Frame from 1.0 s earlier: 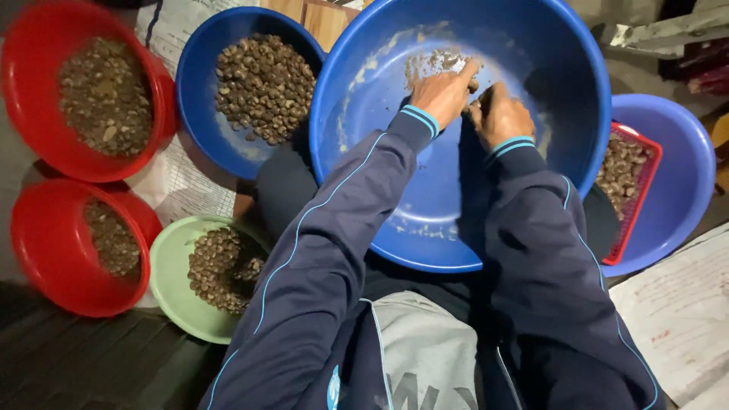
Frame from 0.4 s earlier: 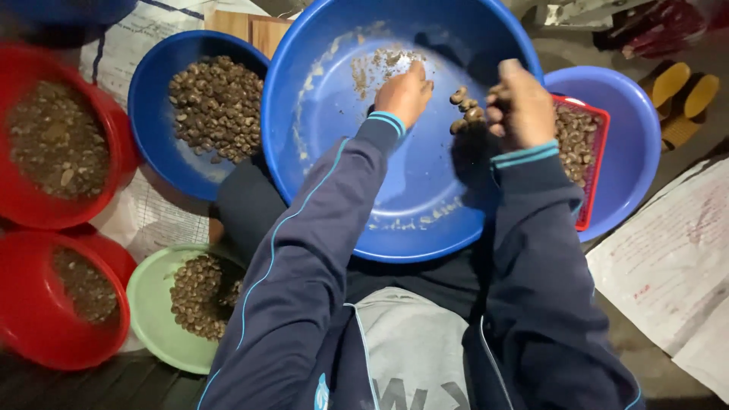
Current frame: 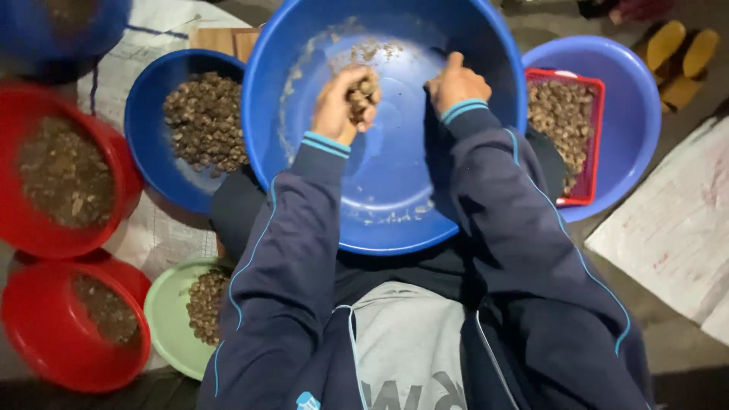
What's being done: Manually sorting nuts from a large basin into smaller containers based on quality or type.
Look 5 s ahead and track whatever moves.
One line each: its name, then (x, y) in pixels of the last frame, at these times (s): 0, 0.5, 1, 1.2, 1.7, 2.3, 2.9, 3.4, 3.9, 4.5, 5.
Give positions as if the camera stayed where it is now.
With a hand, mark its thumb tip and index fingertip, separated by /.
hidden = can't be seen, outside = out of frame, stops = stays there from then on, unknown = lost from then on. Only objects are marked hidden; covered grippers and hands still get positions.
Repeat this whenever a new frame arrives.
handful of brown nuts: (464, 82) (463, 88) (462, 94) (515, 81) (466, 91) (433, 98) (433, 97) (439, 117) (582, 113) (556, 164) hidden
small handful of brown nuts: (360, 98) (368, 117) (391, 110) (398, 111) (413, 115) (381, 114) (388, 108) hidden hidden hidden hidden
left hand: (358, 69)/(370, 76) (373, 80)/(368, 99) (400, 96)/(402, 96) (426, 100)/(423, 95) (416, 119)/(408, 114) (386, 92)/(387, 96) (398, 99)/(401, 103) (466, 118)/(461, 104) (431, 78)/(429, 73) (417, 120)/(425, 108) (395, 73)/(397, 76)
right hand: (431, 83)/(455, 69) (427, 96)/(439, 81) (465, 72)/(453, 63) (534, 65)/(515, 43) (444, 91)/(457, 74) (450, 108)/(451, 90) (433, 76)/(432, 83) (459, 83)/(418, 90) (639, 80)/(596, 80) (585, 155)/(568, 151) (575, 97)/(576, 80)

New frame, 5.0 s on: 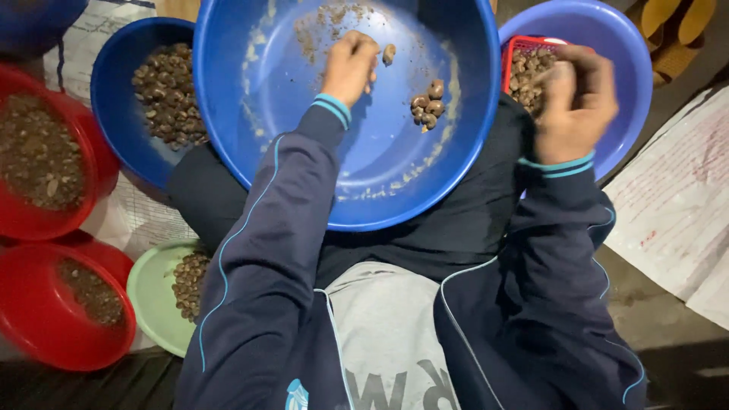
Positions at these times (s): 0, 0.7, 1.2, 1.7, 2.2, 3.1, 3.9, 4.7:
small cluster of brown nuts: (427, 106) (440, 79) (452, 55) (438, 58) (426, 60) hidden hidden hidden
few brown nuts: hidden (362, 79) (400, 92) (382, 103) (356, 118) (397, 84) (325, 109) (398, 92)
left hand: (373, 46)/(377, 49) (367, 57)/(369, 66) (404, 105)/(399, 96) (405, 127)/(402, 119) (358, 107)/(369, 102) (406, 93)/(397, 90) (344, 113)/(336, 115) (406, 101)/(392, 82)
right hand: (561, 72)/(561, 52) (422, 104)/(414, 88) (450, 27)/(445, 35) (435, 72)/(440, 72) (416, 76)/(420, 61) (435, 107)/(443, 92) (424, 100)/(436, 98) (418, 74)/(401, 78)

